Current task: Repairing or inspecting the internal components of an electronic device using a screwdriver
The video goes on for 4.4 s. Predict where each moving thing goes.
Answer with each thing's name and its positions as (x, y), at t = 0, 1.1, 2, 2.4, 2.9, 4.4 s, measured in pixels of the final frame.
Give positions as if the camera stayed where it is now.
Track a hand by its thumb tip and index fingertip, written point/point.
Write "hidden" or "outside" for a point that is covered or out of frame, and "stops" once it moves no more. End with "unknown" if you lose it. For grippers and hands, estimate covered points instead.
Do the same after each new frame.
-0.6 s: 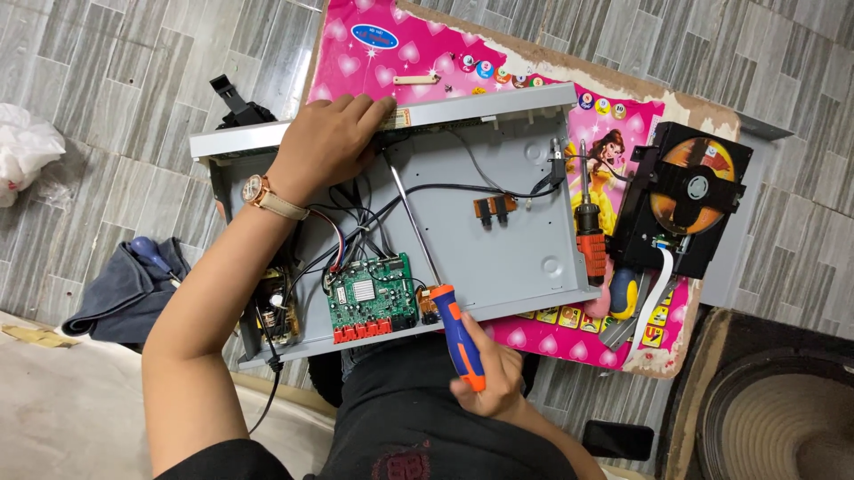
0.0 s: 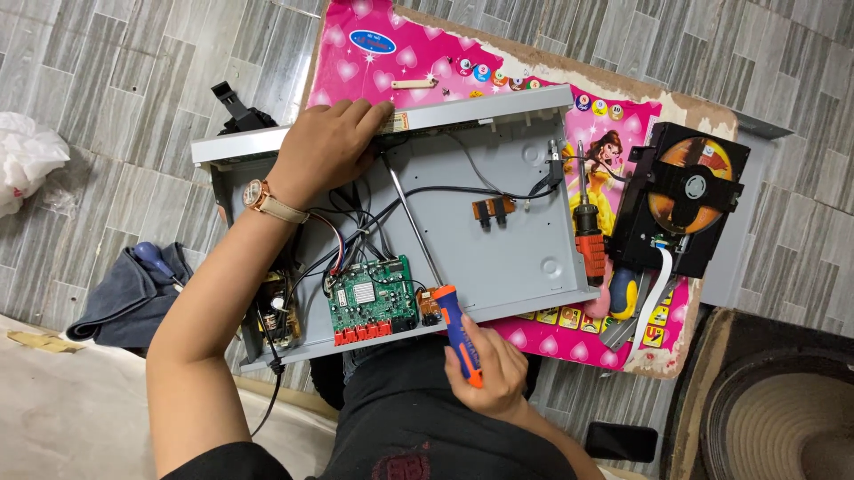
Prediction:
long screwdriver with blue and orange handle: (436, 277) (425, 281) (453, 296) (449, 297) (436, 286) (451, 290)
left hand: (370, 137)/(383, 103) (369, 136)/(384, 101) (368, 138)/(384, 105) (364, 142)/(384, 106) (367, 141)/(382, 106) (379, 144)/(384, 134)
right hand: (453, 344)/(470, 316) (437, 353)/(428, 343) (466, 356)/(478, 343) (457, 358)/(466, 351) (446, 343)/(450, 338) (466, 354)/(459, 348)

